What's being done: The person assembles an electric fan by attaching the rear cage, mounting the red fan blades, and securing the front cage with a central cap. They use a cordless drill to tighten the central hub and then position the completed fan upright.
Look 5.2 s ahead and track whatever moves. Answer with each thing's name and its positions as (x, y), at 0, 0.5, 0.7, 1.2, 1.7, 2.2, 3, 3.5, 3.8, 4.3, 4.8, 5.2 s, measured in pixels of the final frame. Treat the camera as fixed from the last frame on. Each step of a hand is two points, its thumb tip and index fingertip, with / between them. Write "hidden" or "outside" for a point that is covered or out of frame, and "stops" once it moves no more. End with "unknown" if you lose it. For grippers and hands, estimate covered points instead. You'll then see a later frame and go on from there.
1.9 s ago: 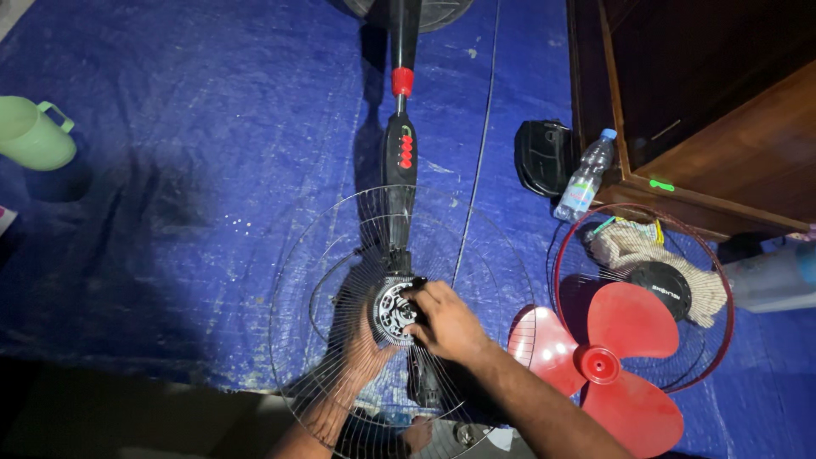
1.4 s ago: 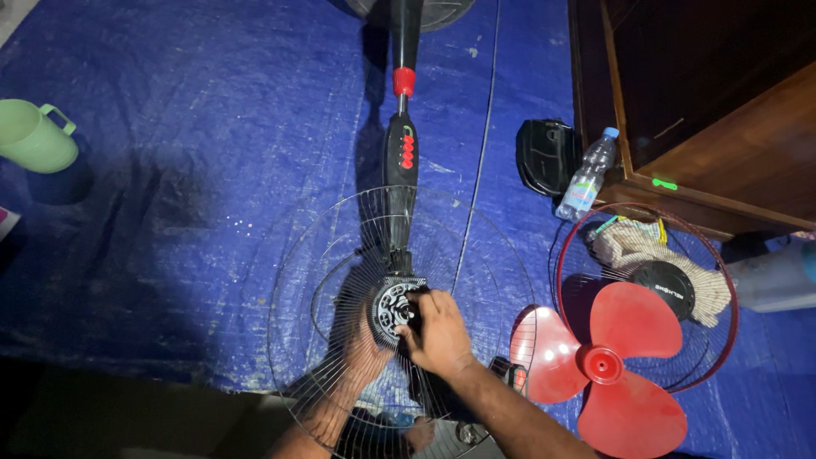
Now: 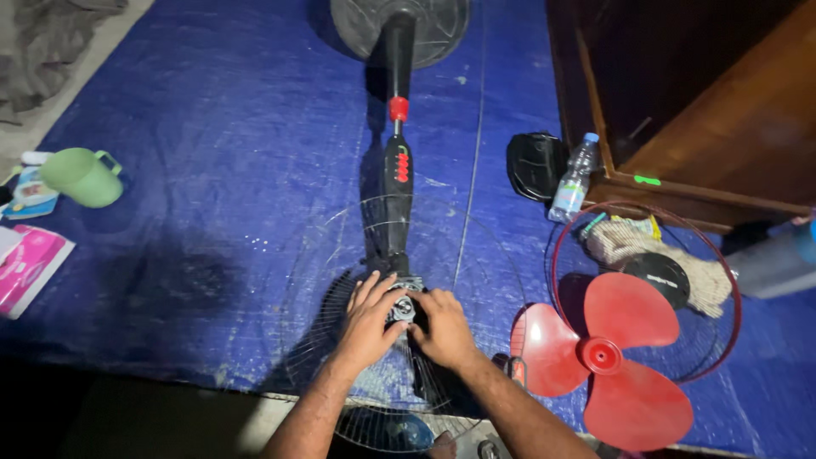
red three-blade fan propeller: (600, 356) (600, 356) (600, 356) (592, 352) (593, 355) (668, 329) (419, 316) (417, 317) (426, 319) (425, 320) (453, 301) (460, 297)
left hand: (404, 324)/(404, 289) (404, 321)/(403, 293) (403, 321)/(401, 293) (402, 321)/(401, 294) (400, 322)/(398, 294) (402, 323)/(400, 294) (395, 339)/(409, 310) (389, 338)/(401, 314) (324, 303)/(290, 261) (336, 328)/(358, 289) (367, 363)/(382, 299) (368, 364)/(381, 299)
right hand: (412, 329)/(412, 292) (418, 341)/(418, 305) (441, 337)/(443, 307) (571, 347)/(611, 333) (569, 360)/(610, 341) (638, 333)/(686, 320) (417, 346)/(418, 284) (415, 350)/(413, 289) (421, 349)/(421, 291) (421, 349)/(421, 290) (456, 327)/(462, 271) (463, 320)/(467, 266)

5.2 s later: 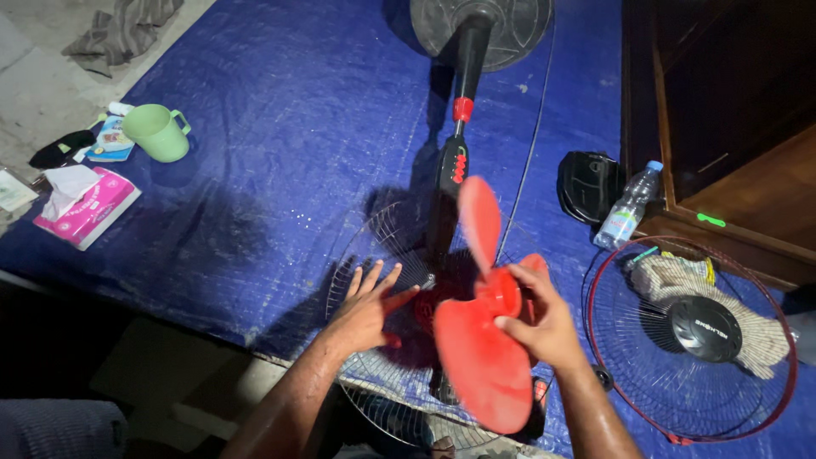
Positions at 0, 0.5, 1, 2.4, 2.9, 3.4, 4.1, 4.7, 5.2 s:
red three-blade fan propeller: (500, 297) (463, 303) (462, 307) (446, 313) (448, 311) (441, 307) stops
small black blade cap: (602, 379) (602, 379) (602, 379) (602, 379) (602, 379) (600, 373) (598, 368) (446, 307) (444, 310)
left hand: (396, 347)/(418, 287) (394, 327)/(414, 289) (378, 306)/(401, 284) (388, 278)/(389, 249) (414, 325)/(425, 273) (435, 335)/(446, 283) stops
right hand: (499, 321)/(510, 267) (457, 334)/(466, 279) (454, 336)/(465, 281) (439, 338)/(464, 293) (442, 327)/(470, 299) (589, 319)/(595, 314) (596, 363)/(599, 351) (442, 322)/(448, 294) (440, 326)/(446, 295)

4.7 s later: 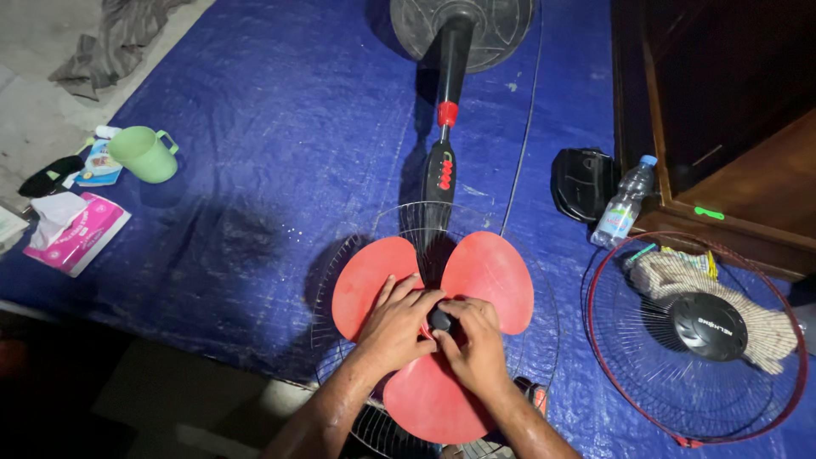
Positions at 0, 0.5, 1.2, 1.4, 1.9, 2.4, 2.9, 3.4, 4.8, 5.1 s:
left hand: (435, 343)/(441, 292) (434, 345)/(440, 294) (439, 345)/(439, 294) (432, 346)/(438, 294) (434, 344)/(440, 293) (434, 346)/(441, 294) (432, 340)/(441, 294) (431, 344)/(443, 294) (395, 360)/(395, 360) (389, 348)/(394, 339)
right hand: (438, 334)/(444, 305) (437, 337)/(442, 306) (438, 342)/(461, 332) (439, 338)/(466, 339) (442, 339)/(456, 306) stops

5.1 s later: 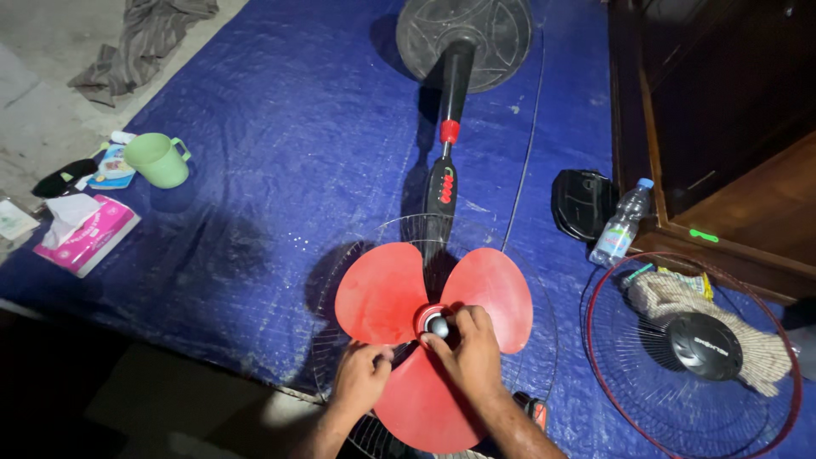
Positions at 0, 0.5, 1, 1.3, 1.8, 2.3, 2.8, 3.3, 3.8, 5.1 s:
small black blade cap: (439, 326) (440, 328) (441, 325) (440, 325) (438, 325) (492, 311) hidden hidden hidden (438, 326)
left hand: (388, 356)/(392, 347) (423, 333)/(426, 315) (422, 335)/(425, 321) (423, 333)/(427, 312) (423, 333)/(425, 308) (425, 330)/(430, 306) (425, 327)/(426, 310) (419, 335)/(418, 301) (420, 335)/(424, 309) (414, 344)/(421, 322)
right hand: (426, 339)/(450, 318) (426, 341)/(450, 322) (435, 337)/(458, 319) (430, 336)/(449, 314) (438, 341)/(460, 330) (494, 326)/(494, 296) (434, 357)/(433, 297) (452, 358)/(429, 302) (434, 365)/(445, 307) (429, 343)/(437, 316)

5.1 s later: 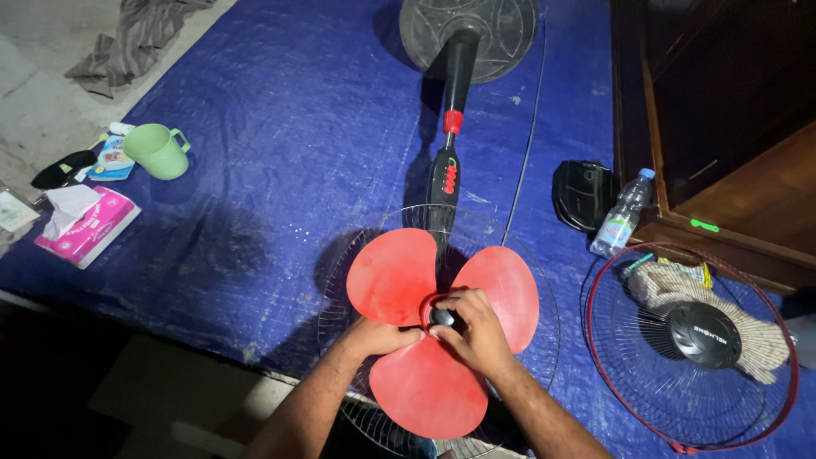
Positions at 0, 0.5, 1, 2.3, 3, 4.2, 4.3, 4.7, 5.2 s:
right hand: (433, 333)/(441, 306) (441, 332)/(450, 303) (439, 332)/(461, 308) (440, 330)/(459, 310) (439, 337)/(461, 314) (436, 338)/(460, 299) (447, 343)/(446, 307) (447, 344)/(448, 300) (432, 337)/(457, 301)

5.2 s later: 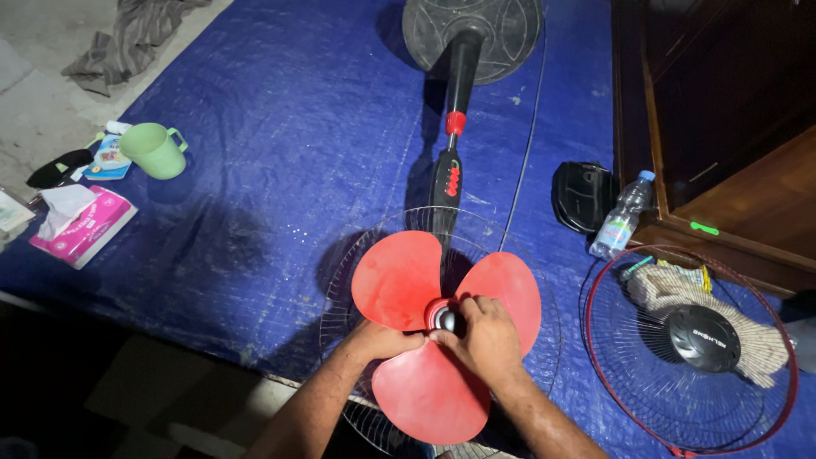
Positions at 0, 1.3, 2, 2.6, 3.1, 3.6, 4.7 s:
left hand: (422, 337)/(427, 318) (423, 336)/(429, 317) (420, 337)/(426, 320) (420, 319)/(418, 302) (421, 319)/(419, 306) (423, 320)/(422, 294) (424, 316)/(426, 292)
right hand: (432, 337)/(457, 301) (444, 348)/(450, 294) (444, 342)/(451, 303) (436, 333)/(443, 309) (431, 328)/(443, 312) (433, 335)/(445, 309) (436, 328)/(434, 304)

